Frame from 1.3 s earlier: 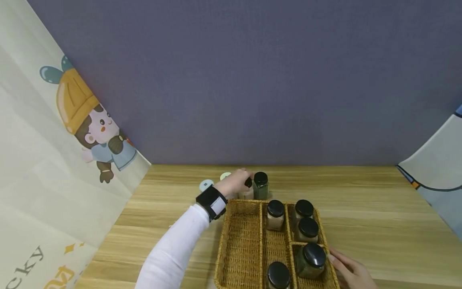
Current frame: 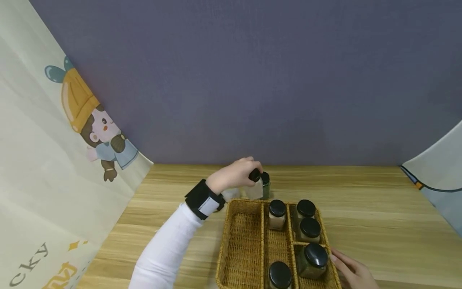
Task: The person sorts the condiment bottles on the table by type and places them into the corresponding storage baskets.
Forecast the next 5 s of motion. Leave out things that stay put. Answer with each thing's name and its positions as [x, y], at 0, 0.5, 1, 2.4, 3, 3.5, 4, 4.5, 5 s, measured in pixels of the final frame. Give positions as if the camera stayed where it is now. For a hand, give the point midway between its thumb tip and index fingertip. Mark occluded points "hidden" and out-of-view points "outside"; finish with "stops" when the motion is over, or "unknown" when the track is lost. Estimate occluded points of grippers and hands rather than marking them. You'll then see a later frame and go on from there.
black-lidded jar of beige spice: [254, 184] [254, 191] [256, 199] [275, 216] [277, 230] [278, 233] stops
left hand: [261, 180] [260, 187] [262, 195] [282, 214] [287, 230] [288, 234] stops
right hand: [333, 255] [333, 255] [334, 255] [332, 245] [333, 254] stops

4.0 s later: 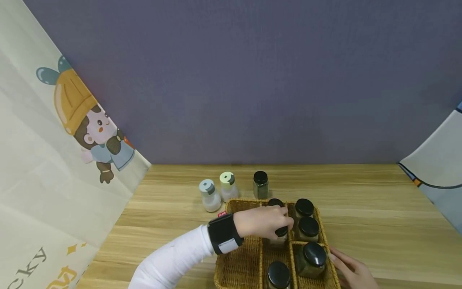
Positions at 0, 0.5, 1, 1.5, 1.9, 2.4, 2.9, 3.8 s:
left hand: [287, 238] [286, 239] [287, 238] [287, 237] [283, 232] [269, 215] [244, 196] [218, 188]

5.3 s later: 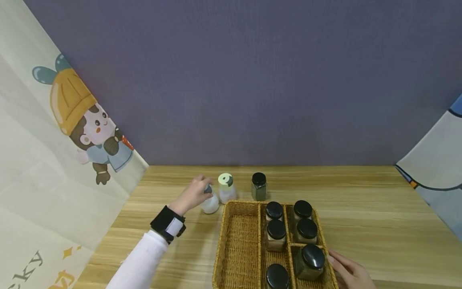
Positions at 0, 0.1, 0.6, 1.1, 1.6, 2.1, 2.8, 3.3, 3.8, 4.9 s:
clear shaker with light blue cap: [209, 198] [209, 198] [208, 194] [212, 191] [218, 192] [228, 198] [240, 209] [238, 214] [239, 217] [248, 220]
left hand: [214, 191] [215, 191] [214, 187] [218, 185] [224, 186] [235, 191] [248, 204] [247, 211] [248, 214] [256, 219]

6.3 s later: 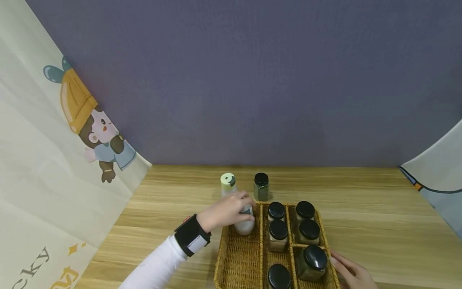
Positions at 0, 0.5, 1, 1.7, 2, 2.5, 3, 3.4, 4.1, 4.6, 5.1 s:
left hand: [256, 216] [252, 200] [246, 188] [241, 182] [240, 182] [239, 183] [238, 183] [238, 183] [237, 179] [240, 176] [239, 173]

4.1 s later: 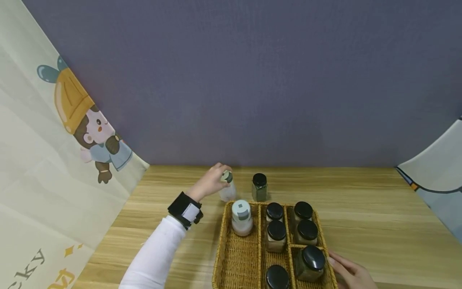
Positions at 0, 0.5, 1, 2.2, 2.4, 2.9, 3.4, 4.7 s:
clear shaker with light green cap: [227, 185] [231, 183] [229, 180] [223, 190] [222, 194] [221, 206] [223, 218] [243, 238]
left hand: [233, 179] [235, 176] [234, 173] [227, 185] [224, 189] [224, 200] [226, 214] [250, 236]

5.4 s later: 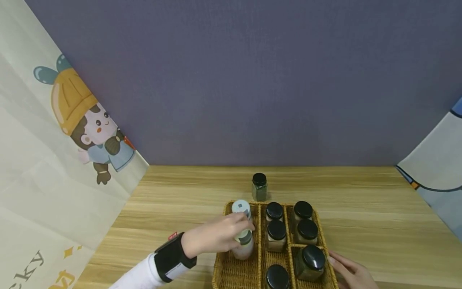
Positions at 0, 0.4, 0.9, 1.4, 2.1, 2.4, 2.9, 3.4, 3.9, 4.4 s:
left hand: [250, 242] [249, 245] [249, 246] [250, 246] [254, 243] [261, 221] [257, 189] [261, 181] [263, 184] [265, 186]
right hand: [332, 257] [332, 257] [332, 257] [333, 257] [332, 257] [333, 258] [333, 266] [333, 266] [332, 270] [332, 272]

